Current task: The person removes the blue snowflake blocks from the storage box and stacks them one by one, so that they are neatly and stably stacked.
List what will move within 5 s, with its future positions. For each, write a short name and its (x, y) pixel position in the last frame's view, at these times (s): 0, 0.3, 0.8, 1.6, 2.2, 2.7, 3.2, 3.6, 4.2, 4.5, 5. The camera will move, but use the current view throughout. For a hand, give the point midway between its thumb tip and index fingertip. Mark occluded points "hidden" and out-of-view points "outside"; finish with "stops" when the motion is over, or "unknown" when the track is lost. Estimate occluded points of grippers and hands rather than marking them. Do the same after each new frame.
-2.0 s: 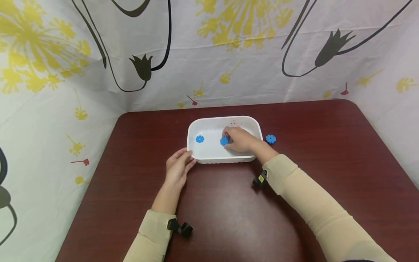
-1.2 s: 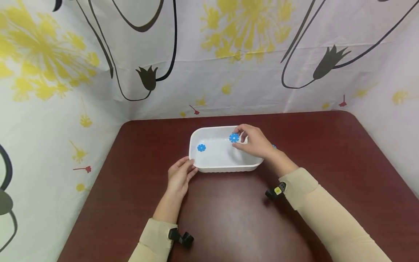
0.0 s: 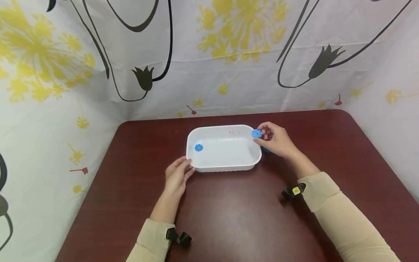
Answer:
blue snowflake block: (257, 134) (260, 134) (266, 137) (269, 146) stops
right hand: (260, 135) (263, 136) (269, 138) (273, 146) (273, 147) (262, 129) (227, 132) (209, 140) (205, 152) (203, 152) (206, 154)

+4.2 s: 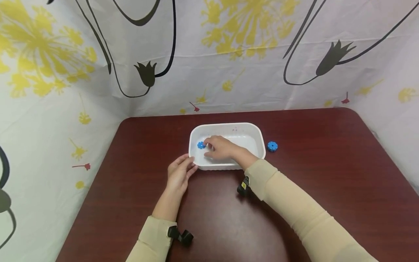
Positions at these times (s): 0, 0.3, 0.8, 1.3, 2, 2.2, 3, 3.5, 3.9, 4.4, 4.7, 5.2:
blue snowflake block: (201, 145) (201, 146) (204, 147) (213, 149) (222, 147) (222, 148) (224, 143) (233, 138) (240, 136) (253, 129) (262, 128) (272, 134)
right hand: (208, 150) (206, 150) (209, 152) (216, 150) (225, 149) (226, 150) (228, 145) (237, 141) (244, 139) (256, 132) (265, 130) (276, 136)

